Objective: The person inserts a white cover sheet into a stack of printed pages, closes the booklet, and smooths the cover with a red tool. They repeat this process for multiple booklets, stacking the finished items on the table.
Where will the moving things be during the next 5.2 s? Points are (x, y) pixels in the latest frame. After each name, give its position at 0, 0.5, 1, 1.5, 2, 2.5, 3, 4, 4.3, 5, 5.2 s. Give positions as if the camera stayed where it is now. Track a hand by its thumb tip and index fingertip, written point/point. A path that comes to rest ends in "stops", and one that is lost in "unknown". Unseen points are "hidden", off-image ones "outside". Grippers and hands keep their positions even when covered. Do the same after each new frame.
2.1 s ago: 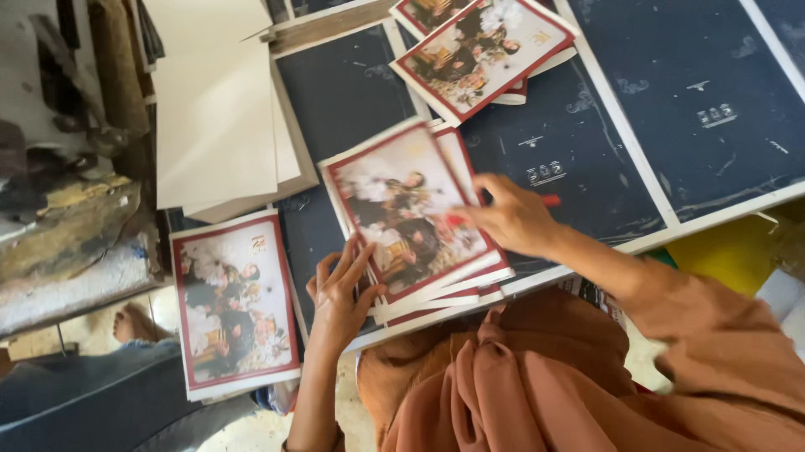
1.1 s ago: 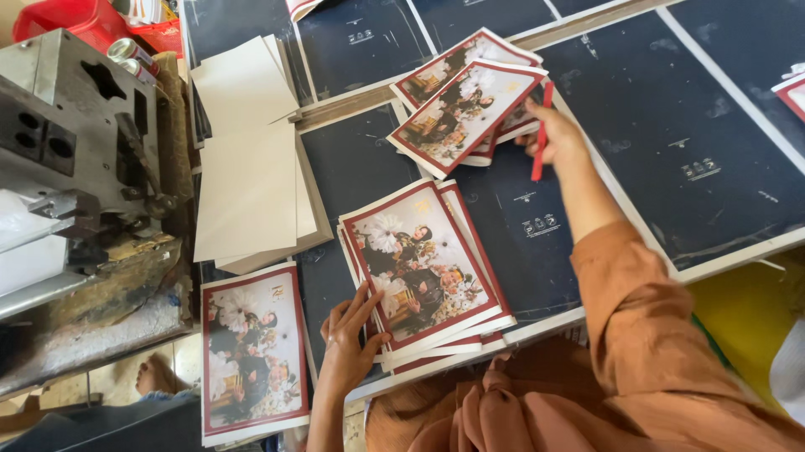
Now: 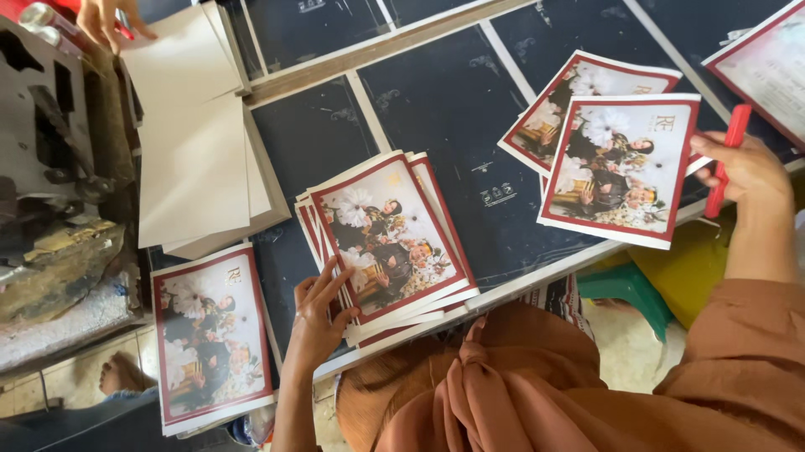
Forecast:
red stick tool: (727, 161) (610, 217) (465, 287) (426, 306) (429, 290) (428, 291) (587, 233) (482, 249) (478, 256) (481, 269) (479, 268)
red-bordered folded photo booklet: (619, 166) (727, 77) (366, 260) (346, 246) (358, 236) (361, 233) (409, 220) (369, 216) (369, 216) (409, 224) (406, 224)
red-bordered folded photo booklet: (576, 98) (550, 93) stops
white insert sheet: (192, 171) (192, 171) (192, 171) (192, 171) (192, 171) (192, 171) (192, 171) (255, 187) (363, 220) (376, 243) (371, 241)
left hand: (354, 310)/(350, 269) (364, 310)/(362, 278) (385, 296)/(380, 289) (359, 322)/(372, 291) (381, 328)/(375, 295) (383, 316)/(374, 285) (351, 325)/(319, 282) (255, 268)/(214, 262) (348, 310)/(325, 283) (375, 330)/(352, 290) (373, 332)/(350, 292)
right hand: (690, 139)/(700, 139) (719, 175)/(721, 181) (440, 299)/(437, 268) (395, 334)/(395, 324) (392, 331)/(398, 322) (396, 329)/(418, 314) (542, 231)/(560, 218) (448, 270)/(456, 228) (446, 271)/(449, 247) (448, 281)/(453, 250) (445, 280)/(448, 243)

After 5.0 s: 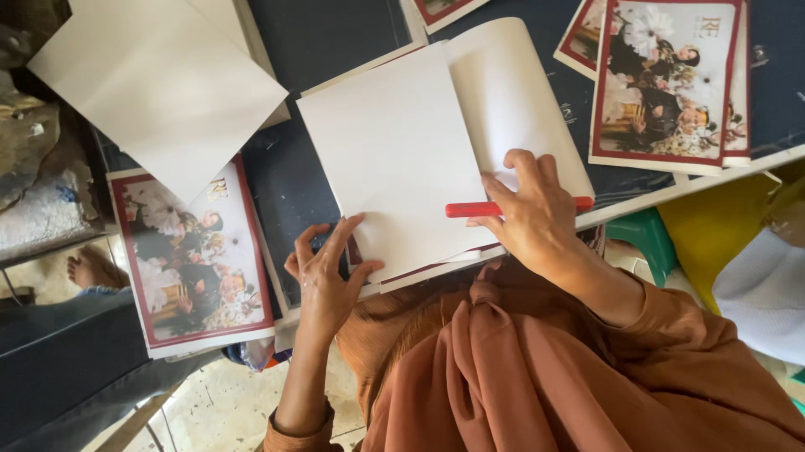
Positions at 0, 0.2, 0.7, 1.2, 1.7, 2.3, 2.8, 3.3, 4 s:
red stick tool: (518, 207) (517, 206) (514, 298) (501, 261) (497, 255) (483, 92) (553, 36) (507, 174) (625, 152)
red-bordered folded photo booklet: (475, 153) (468, 152) (462, 153) (408, 147) (401, 150) (405, 153) (414, 151) (397, 138) hidden
red-bordered folded photo booklet: (582, 35) (582, 35) (582, 35) (582, 35) (582, 35) (582, 35) (673, 12) (552, 99) (477, 137)
left hand: (385, 265)/(360, 217) (384, 266)/(358, 219) (385, 259)/(362, 213) (373, 231)/(363, 198) (388, 249)/(360, 189) (385, 249)/(363, 192) (384, 242)/(367, 196) (460, 198)/(458, 180) (291, 209)/(274, 213)
right hand: (475, 216)/(487, 181) (472, 215)/(483, 172) (488, 272)/(485, 261) (456, 275)/(444, 241) (462, 266)/(445, 238) (466, 92)/(449, 81) (535, 48)/(559, 44) (496, 170)/(485, 173) (602, 169)/(642, 180)

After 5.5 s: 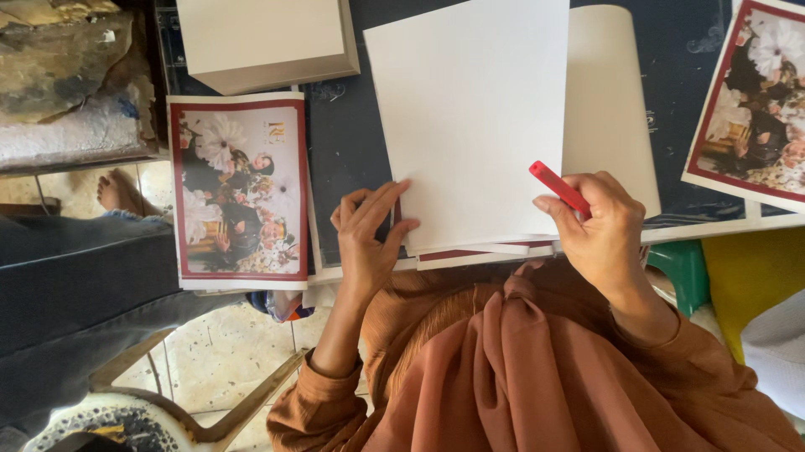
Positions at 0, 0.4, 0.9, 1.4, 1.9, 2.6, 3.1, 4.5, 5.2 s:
red stick tool: (561, 190) (559, 190) (568, 203) (559, 204) (626, 274) (541, 245) (533, 205) (500, 180) (610, 22)
red-bordered folded photo booklet: (604, 113) (604, 113) (579, 126) (576, 142) (576, 138) (487, 133) (476, 146) (466, 147) (478, 149)
white insert sheet: (472, 126) (460, 127) (458, 137) (454, 138) (473, 137) hidden hidden hidden hidden
left hand: (418, 221)/(406, 185) (413, 219)/(403, 181) (416, 226)/(406, 182) (415, 229)/(402, 182) (430, 223)/(417, 171) (436, 235)/(387, 144) (430, 236)/(391, 144) (415, 231)/(413, 165) (414, 230)/(412, 168)
right hand: (539, 195)/(559, 194) (534, 196)/(557, 175) (530, 199)/(554, 174) (530, 198)/(540, 172) (557, 276)/(569, 245) (518, 236)/(520, 187) (506, 217)/(485, 155) (489, 223)/(478, 155) (627, 49)/(620, 23)

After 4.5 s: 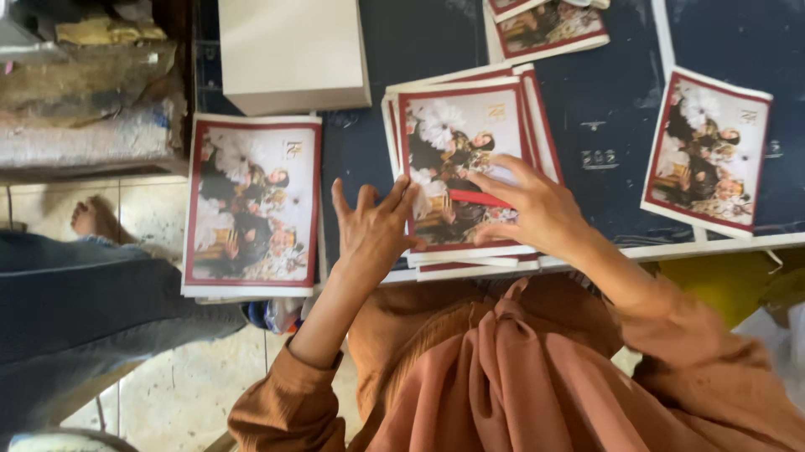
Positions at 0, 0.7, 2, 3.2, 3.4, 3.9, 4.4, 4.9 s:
red stick tool: (491, 200) (573, 81) (575, 229) (685, 202) (656, 195) (640, 7) outside outside
red-bordered folded photo booklet: (465, 166) (466, 173) (485, 164) hidden hidden hidden hidden hidden
red-bordered folded photo booklet: (707, 151) (707, 151) (568, 193) (504, 151) stops
white insert sheet: (289, 43) (289, 43) (289, 43) (277, 18) outside (272, 7) (282, 22) (283, 16)
red-bordered folded photo booklet: hidden hidden (530, 1) (530, 1) (530, 1) (530, 1) outside (629, 8)
red-bordered folded photo booklet: hidden hidden hidden hidden hidden outside outside (681, 18)
left hand: (412, 248)/(414, 186) (412, 246)/(413, 188) (554, 264)/(525, 263) (257, 63)/(196, 59) (247, 64)/(189, 37) (248, 70)/(202, 54) (254, 78)/(207, 59) (255, 75)/(207, 53)
right hand: (482, 238)/(472, 178) (587, 103)/(581, 83) (540, 254)/(535, 263) (649, 210)/(697, 234) (625, 204)/(655, 213) (606, 13)/(619, 50) outside (660, 35)/outside

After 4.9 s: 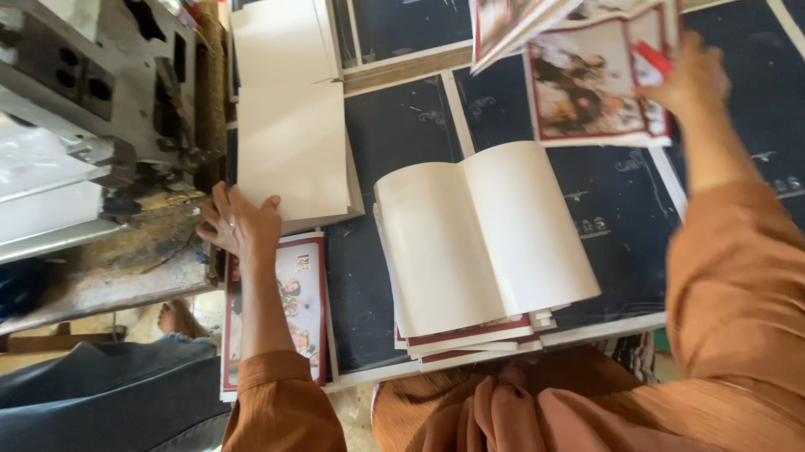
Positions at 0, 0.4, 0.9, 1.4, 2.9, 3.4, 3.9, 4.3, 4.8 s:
red stick tool: (655, 59) (627, 172) (580, 362) (612, 315) (533, 268) (524, 290) (620, 328) (505, 335) (490, 329)
red-bordered folded photo booklet: (484, 239) (484, 239) (472, 266) (520, 233) (534, 223) (530, 222) (495, 231) (469, 240) (448, 239)
white insert sheet: (292, 153) (290, 155) (282, 168) (316, 199) (465, 243) (466, 241) (426, 250) (397, 258) (376, 229)
red-bordered folded photo booklet: (589, 83) (614, 132) (649, 201) stops
red-bordered folded photo booklet: (652, 75) (675, 129) (716, 222) stops
left hand: (274, 200)/(238, 192) (265, 201)/(233, 193) (251, 215)/(225, 199) (322, 281)/(291, 265) (454, 312)/(421, 264) (456, 313)/(441, 255) (424, 307)/(425, 275) (421, 290)/(401, 245) (422, 315)/(390, 248)

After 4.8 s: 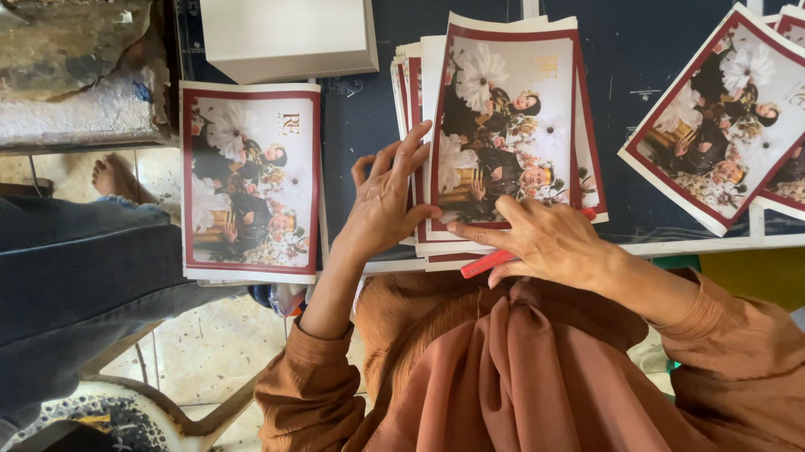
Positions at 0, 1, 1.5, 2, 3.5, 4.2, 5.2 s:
red stick tool: (526, 244) (494, 106) (574, 233) (574, 182) (724, 128) (747, 159) (675, 223)
red-bordered folded photo booklet: (506, 126) (496, 135) (490, 133) (495, 132) (498, 166) stops
red-bordered printed photo covers: (249, 181) (249, 181) (249, 181) (249, 181) outside (710, 2) (531, 206)
left hand: (444, 218)/(421, 126) (434, 213)/(435, 151) (432, 211)/(433, 151) (433, 211)/(433, 154) (459, 69)/(487, 69) (472, 87)/(509, 96) (485, 130)/(503, 89)
right hand: (489, 286)/(453, 225) (448, 138)/(441, 70) (604, 164)/(600, 146) (589, 183)/(574, 174) (665, 100)/(673, 116) (687, 130)/(707, 122) (657, 187)/(611, 176)

